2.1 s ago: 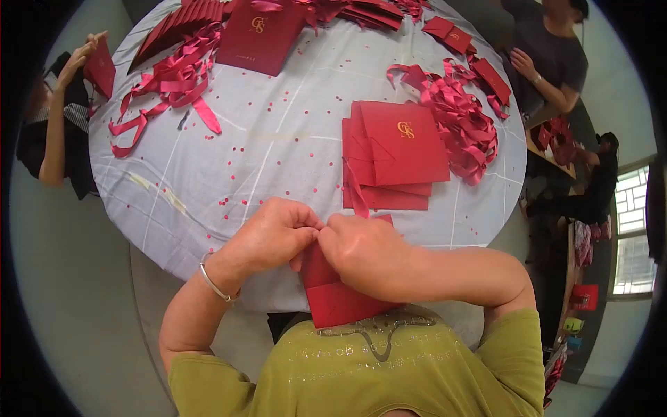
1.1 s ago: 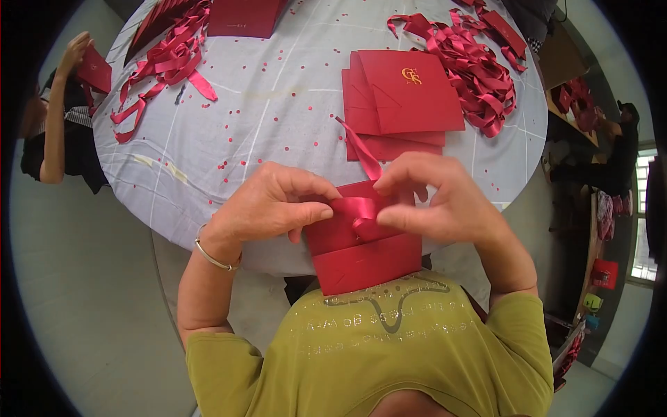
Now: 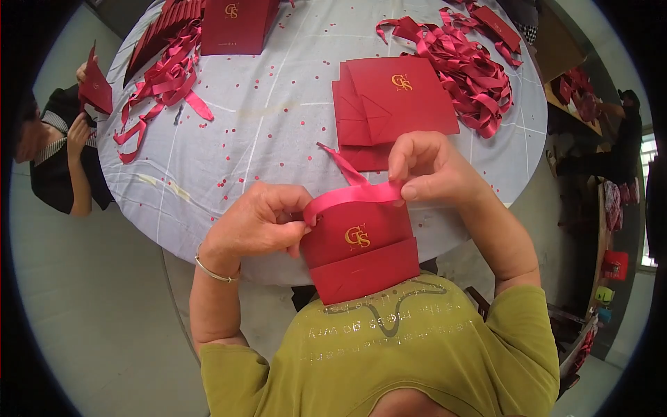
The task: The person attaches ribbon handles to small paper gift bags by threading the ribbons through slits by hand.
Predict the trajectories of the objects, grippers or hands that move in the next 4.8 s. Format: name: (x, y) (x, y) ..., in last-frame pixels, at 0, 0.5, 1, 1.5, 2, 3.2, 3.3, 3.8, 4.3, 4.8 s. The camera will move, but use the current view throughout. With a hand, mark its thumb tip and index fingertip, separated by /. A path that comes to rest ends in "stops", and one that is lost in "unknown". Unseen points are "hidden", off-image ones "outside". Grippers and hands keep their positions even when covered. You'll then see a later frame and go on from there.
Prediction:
red paper gift bag with gold logo: (361, 248) (362, 246) (363, 249) (364, 254) (364, 255) (362, 253) (362, 254) (362, 252) (363, 252) (346, 220)
pink satin ribbon: (356, 193) (352, 190) (354, 207) (361, 226) (363, 210) (361, 204) (361, 202) (357, 197) (354, 189) (308, 171)
left hand: (304, 227)/(313, 226) (319, 227)/(318, 221) (322, 233)/(317, 223) (316, 239)/(316, 229) (323, 241)/(316, 233) (324, 234)/(322, 215) (325, 234)/(321, 215) (325, 232)/(323, 214) (324, 231)/(321, 213) (280, 198)/(281, 185)
right hand: (401, 203)/(391, 178) (358, 180)/(348, 175) (325, 218)/(314, 207) (321, 217)/(312, 200) (334, 146)/(330, 141) (325, 150)/(329, 147) (319, 150)/(327, 143) (316, 114)/(327, 112) (316, 108)/(325, 112) (434, 154)/(425, 151)

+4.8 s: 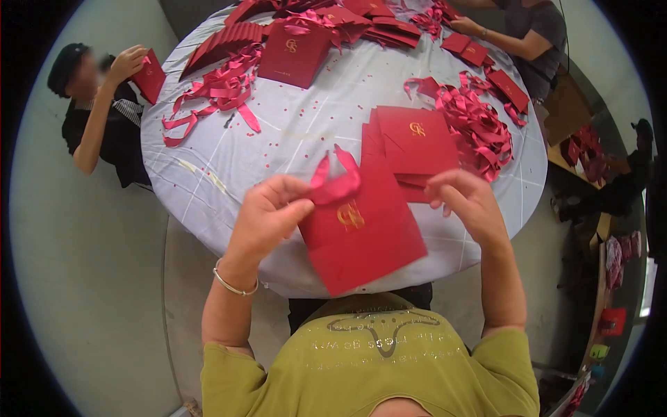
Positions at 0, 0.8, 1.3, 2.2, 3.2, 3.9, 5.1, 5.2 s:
red paper gift bag with gold logo: (360, 229) (353, 129) (331, 220) stops
pink satin ribbon: (337, 186) (329, 166) (325, 153) (319, 144) (325, 142) (332, 156) stops
pink satin ribbon: hidden hidden hidden hidden (457, 96) (439, 85) (372, 79) (376, 80)
left hand: (309, 203)/(311, 193) (304, 197)/(302, 180) (305, 196)/(305, 186) (336, 195)/(332, 175) (341, 191)/(337, 177) (331, 153)/(333, 152) (302, 106)/(307, 117) (305, 107)/(310, 119)
right hand: (437, 189)/(431, 187) (382, 164)/(375, 139) (347, 262)/(329, 241) (453, 120)/(456, 116) (418, 102)/(416, 100) (377, 99)/(377, 92) (428, 64)/(425, 63) (434, 61)/(433, 62)

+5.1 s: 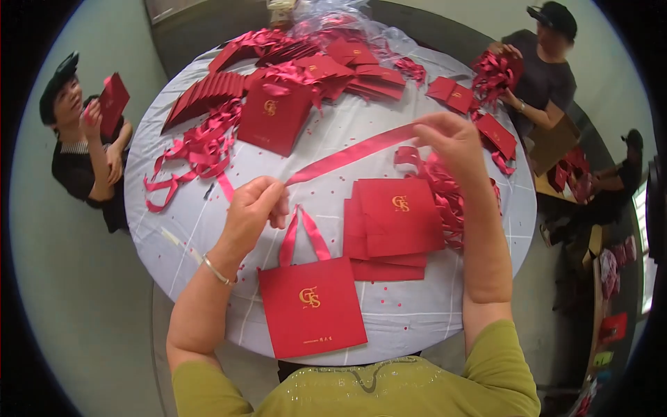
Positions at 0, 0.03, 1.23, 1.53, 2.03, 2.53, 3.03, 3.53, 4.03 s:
red paper gift bag with gold logo: (312, 306) (312, 306) (314, 308) (316, 314) (323, 319) (324, 320) (326, 322) (327, 326) (330, 333)
pink satin ribbon: (311, 231) (311, 231) (318, 229) (314, 231) (319, 238) (320, 239) (320, 238) (320, 235) (328, 243)
pink satin ribbon: (352, 153) (357, 154) (404, 227) (412, 237) (414, 237) (413, 238) (411, 237) (412, 236) (408, 231)
left hand: (280, 185)/(286, 196) (283, 186)/(289, 198) (312, 277)/(310, 264) (316, 285)/(314, 274) (327, 288)/(327, 282) (326, 284)/(328, 280) (327, 284)/(328, 280) (329, 290)/(329, 287) (347, 298)/(337, 290)
right hand: (412, 132)/(410, 129) (419, 128)/(418, 126) (350, 285)/(350, 281) (349, 299)/(348, 292) (352, 289)/(355, 283) (350, 287)/(354, 281) (344, 289)/(351, 287) (342, 289)/(349, 285) (351, 277)/(349, 273)

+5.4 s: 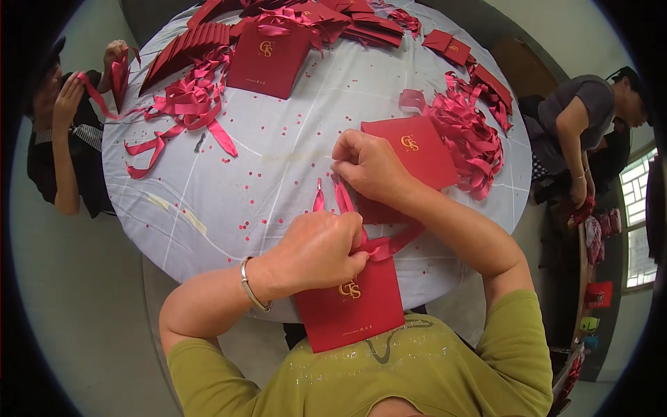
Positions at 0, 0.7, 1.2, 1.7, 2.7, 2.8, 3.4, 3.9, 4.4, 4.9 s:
red paper gift bag with gold logo: (349, 294) (350, 290) (354, 292) (356, 285) (368, 285) (370, 284) (372, 278) (374, 281) stops
pink satin ribbon: (320, 198) (336, 190) (336, 191) (332, 185) (344, 197) (345, 198) (345, 201) (347, 201) (349, 201) (347, 194)
pink satin ribbon: (391, 245) (377, 243) (400, 247) (414, 223) (374, 222) (374, 221) (376, 233) (358, 246) (354, 245) (351, 246)
left hand: (360, 254)/(348, 245) (357, 246)/(353, 233) (361, 245)/(355, 236) (360, 236)/(351, 230) (325, 243)/(344, 231) (326, 244)/(348, 231) (335, 242)/(341, 241) (342, 243)/(343, 242) (344, 245)/(346, 244) (342, 248)/(343, 249)
right hand: (335, 165)/(340, 157) (392, 249)/(392, 227) (422, 249)/(423, 239) (464, 271)/(447, 218) (384, 233)/(376, 223) (388, 232)/(380, 222) (381, 247)/(376, 235) (368, 253)/(366, 243) (367, 257)/(367, 252) (358, 254)/(363, 245)

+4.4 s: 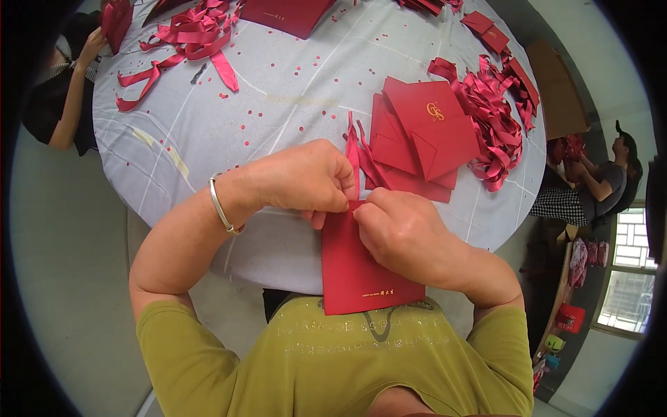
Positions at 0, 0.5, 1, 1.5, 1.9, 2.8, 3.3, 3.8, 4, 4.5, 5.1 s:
red paper gift bag with gold logo: (372, 257) (373, 257) (383, 264) (387, 267) (388, 269) (384, 263) (382, 261) (383, 262) (384, 260) (391, 259) (397, 264)
pink satin ribbon: (359, 160) (358, 152) (366, 147) (372, 143) (370, 149) (362, 172) (360, 173) (358, 171) (357, 169) (371, 173) (369, 176)
pink satin ribbon: (356, 211) (352, 213) (432, 238) (432, 239) (423, 250) (432, 225) (399, 202) (423, 234) (409, 241) (416, 254) (427, 260)
left hand: (344, 208)/(346, 208) (342, 211)/(343, 212) (353, 219)/(353, 204) (351, 227)/(347, 216) (347, 243)/(362, 231) (342, 237)/(344, 226) (339, 236)/(324, 226) (341, 226)/(346, 225) (341, 226)/(347, 226) (349, 233)/(357, 231) (351, 241)/(360, 238)
right hand: (368, 227)/(370, 221) (359, 221)/(367, 212) (370, 196)/(366, 195) (354, 218)/(342, 211) (350, 221)/(333, 210) (422, 243)/(421, 228) (401, 201)/(399, 202) (434, 225)/(427, 230) (417, 190)/(408, 205) (368, 212)/(377, 214) (357, 230)/(372, 230)

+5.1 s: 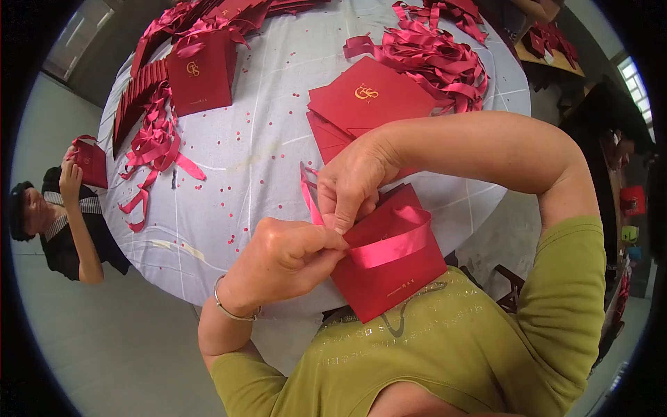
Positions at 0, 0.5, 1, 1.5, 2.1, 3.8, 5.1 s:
red paper gift bag with gold logo: (386, 256) (386, 257) (379, 251) (376, 248) (357, 254) (199, 79) (199, 79)
pink satin ribbon: (312, 198) (302, 198) (302, 187) (312, 186) (319, 171) (199, 37) (199, 37)
pink satin ribbon: (394, 246) (385, 251) (359, 215) (358, 212) (337, 219) (192, 47) (192, 47)
left hand: (335, 254)/(339, 249) (336, 256)/(334, 255) (331, 249)/(326, 233) (311, 208)/(289, 225) (311, 186)/(318, 185) (212, 122)/(228, 124) (345, 97)/(326, 86)
right hand: (340, 241)/(354, 235) (318, 208)/(330, 208) (304, 143)/(313, 135) (396, 194)/(412, 193) (376, 214)/(386, 213) (239, 80)/(247, 63) (282, 189)/(268, 168)

